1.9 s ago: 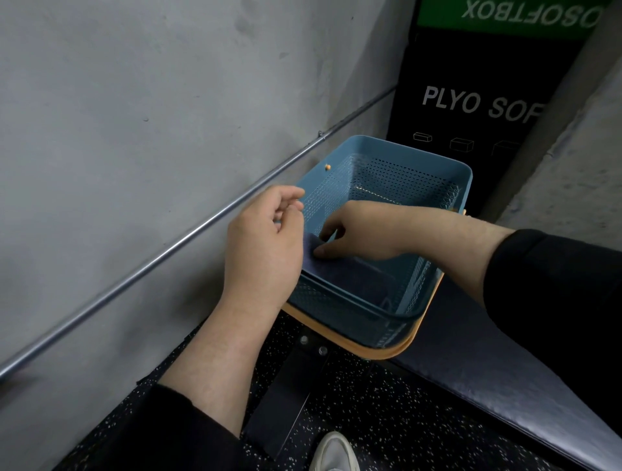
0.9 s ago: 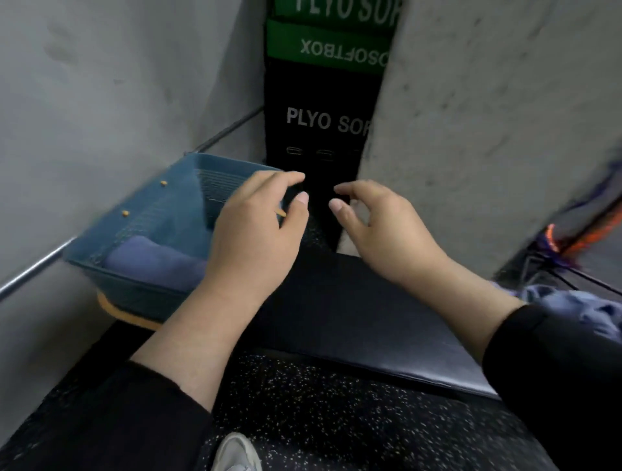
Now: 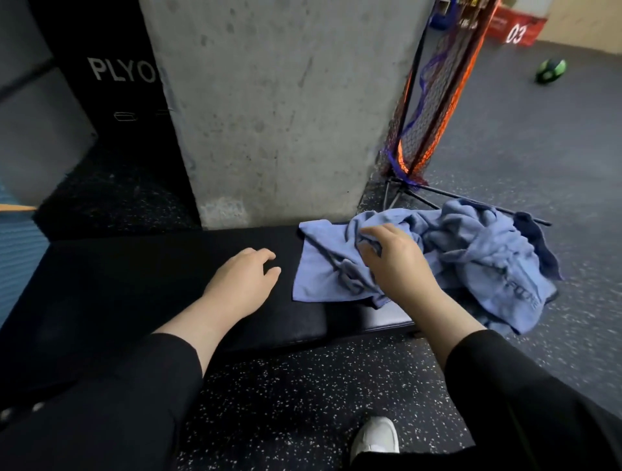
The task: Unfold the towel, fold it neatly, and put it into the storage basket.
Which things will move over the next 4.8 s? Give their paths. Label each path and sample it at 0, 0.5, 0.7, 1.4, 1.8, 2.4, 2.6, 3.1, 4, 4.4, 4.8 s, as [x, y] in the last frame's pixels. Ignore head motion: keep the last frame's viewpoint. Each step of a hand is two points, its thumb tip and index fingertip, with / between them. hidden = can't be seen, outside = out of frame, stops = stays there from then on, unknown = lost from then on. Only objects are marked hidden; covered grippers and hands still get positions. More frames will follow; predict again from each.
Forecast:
blue towel with printed logo: [496, 267] [493, 271] [494, 267] [576, 242] [563, 163] [214, 194] [122, 247] [158, 305] outside outside [144, 264]
left hand: [276, 265]/[272, 253] [316, 266]/[316, 252] [320, 267]/[319, 253] [324, 266]/[322, 252] [315, 253]/[318, 236] [238, 196]/[243, 223] [77, 168]/[112, 208] [147, 231]/[135, 248] outside outside [38, 172]/[60, 175]
right hand: [366, 247]/[363, 241] [462, 247]/[478, 237] [469, 239]/[486, 225] outside/[602, 164] outside/[588, 45] [252, 33]/[237, 63] [199, 118]/[179, 133] [148, 264]/[146, 221] [209, 84]/[218, 107] [265, 141]/[268, 143] [251, 180]/[267, 160]

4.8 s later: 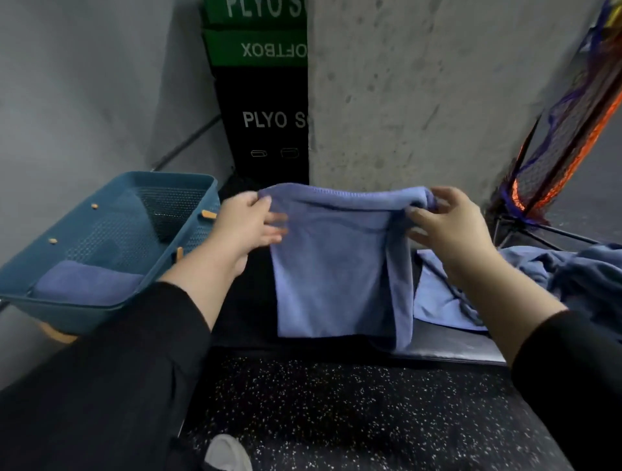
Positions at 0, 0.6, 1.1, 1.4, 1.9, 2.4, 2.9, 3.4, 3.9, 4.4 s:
blue towel with printed logo: [340, 264] [333, 288] [337, 274] [340, 274] [340, 277] [338, 274] [341, 275] [346, 281] [342, 264] [345, 215]
left hand: [270, 197]/[274, 200] [287, 290]/[269, 296] [304, 273]/[306, 281] [326, 300]/[325, 280] [321, 292]/[316, 279] [324, 303]/[322, 302] [300, 286]/[301, 287] [315, 307]/[311, 303] [267, 257]/[274, 260] [273, 190]/[285, 192]
right hand: [408, 210]/[418, 195] [396, 297]/[400, 303] [380, 284]/[375, 282] [370, 289]/[365, 273] [376, 280]/[382, 277] [351, 297]/[349, 297] [387, 266]/[388, 260] [411, 300]/[399, 293] [407, 259]/[412, 261] [415, 186]/[417, 193]

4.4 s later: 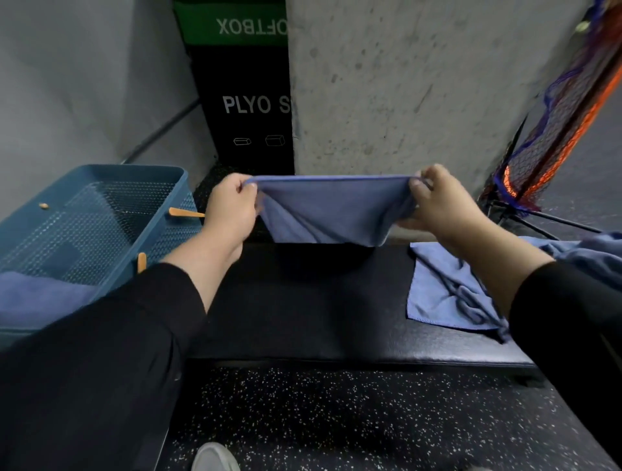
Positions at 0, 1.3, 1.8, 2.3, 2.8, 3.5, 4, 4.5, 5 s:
blue towel with printed logo: [332, 209] [329, 300] [329, 286] [335, 308] [334, 312] [333, 301] [334, 294] [332, 293] [329, 322]
left hand: [250, 182]/[263, 183] [263, 290]/[249, 308] [276, 278]/[268, 289] [288, 295]/[274, 306] [278, 276]/[266, 289] [293, 272]/[288, 278] [285, 271]/[283, 277] [280, 273]/[278, 277] [276, 310]/[272, 310]
right hand: [410, 174]/[412, 182] [388, 286]/[391, 290] [380, 283]/[381, 284] [379, 299]/[386, 302] [387, 290]/[391, 291] [370, 263]/[371, 253] [379, 257]/[385, 262] [380, 273]/[383, 276] [379, 302]/[387, 301]

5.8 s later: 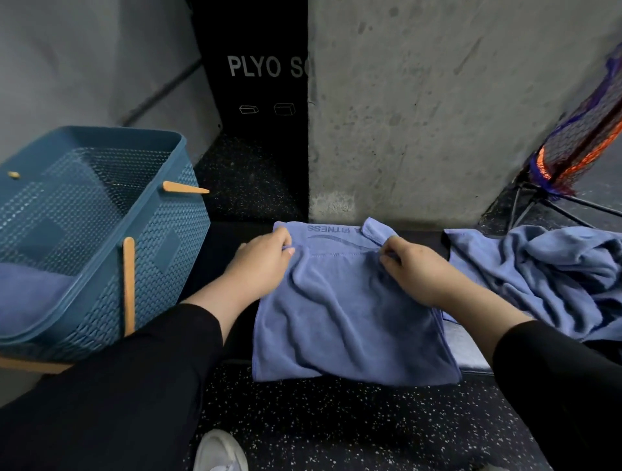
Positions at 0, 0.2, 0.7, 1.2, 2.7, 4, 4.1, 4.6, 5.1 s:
blue towel with printed logo: [345, 306] [345, 305] [340, 322] [344, 318] [354, 302] [387, 291] [383, 285] [372, 247] [373, 277]
left hand: [290, 245]/[284, 248] [294, 249]/[288, 254] [287, 260]/[280, 266] [291, 256]/[285, 260] [278, 256]/[287, 248] [267, 219]/[275, 219] [262, 206]/[276, 206] [213, 155]/[223, 132] [168, 131]/[174, 189]
right hand: [383, 257]/[385, 260] [382, 265]/[385, 268] [380, 294]/[384, 296] [398, 268]/[402, 266] [417, 216]/[419, 218] [498, 191]/[491, 199] [501, 187]/[495, 196] [548, 154]/[535, 151] [576, 141]/[568, 164]

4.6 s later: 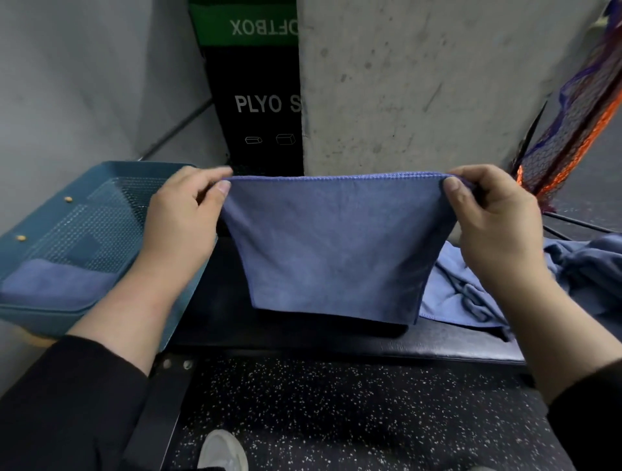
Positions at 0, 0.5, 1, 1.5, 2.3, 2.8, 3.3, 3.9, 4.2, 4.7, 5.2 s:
blue towel with printed logo: [336, 247] [332, 265] [325, 294] [324, 294] [323, 290] [330, 309] [331, 293] [323, 294] [320, 290] stops
left hand: [221, 182]/[229, 166] [192, 167]/[194, 206] [276, 216]/[271, 208] [305, 301]/[302, 271] [247, 332]/[252, 332] [255, 302]/[251, 313] [262, 261]/[260, 265] [299, 290]/[303, 271] [291, 283]/[288, 276] [284, 298]/[286, 294] [293, 315]/[295, 295]
right hand: [452, 178]/[444, 176] [457, 169]/[456, 184] [373, 220]/[389, 206] [347, 313]/[347, 285] [399, 346]/[399, 343] [410, 292]/[410, 297] [393, 255]/[388, 251] [348, 292]/[346, 284] [334, 301]/[344, 299] [333, 294]/[342, 288] [335, 302]/[337, 300]

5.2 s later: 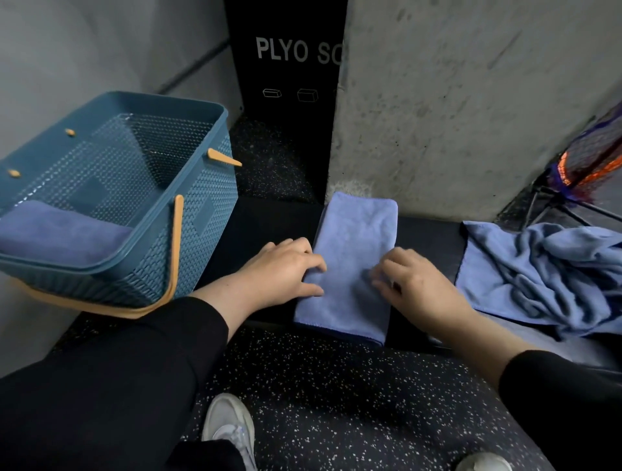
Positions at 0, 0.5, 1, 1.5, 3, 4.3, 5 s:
blue towel with printed logo: [352, 264] [353, 264] [361, 259] [369, 279] [366, 271] stops
left hand: [324, 290]/[326, 268] [321, 307]/[328, 288] [330, 297]/[328, 300] [338, 249]/[336, 253] [359, 277]/[352, 243] [344, 255]/[352, 236] [340, 262]/[321, 221]
right hand: [374, 281]/[374, 278] [377, 345]/[367, 322] [400, 296]/[409, 307] [409, 250]/[420, 267] [383, 291]/[374, 259] [385, 248]/[381, 251] [371, 283]/[372, 262]

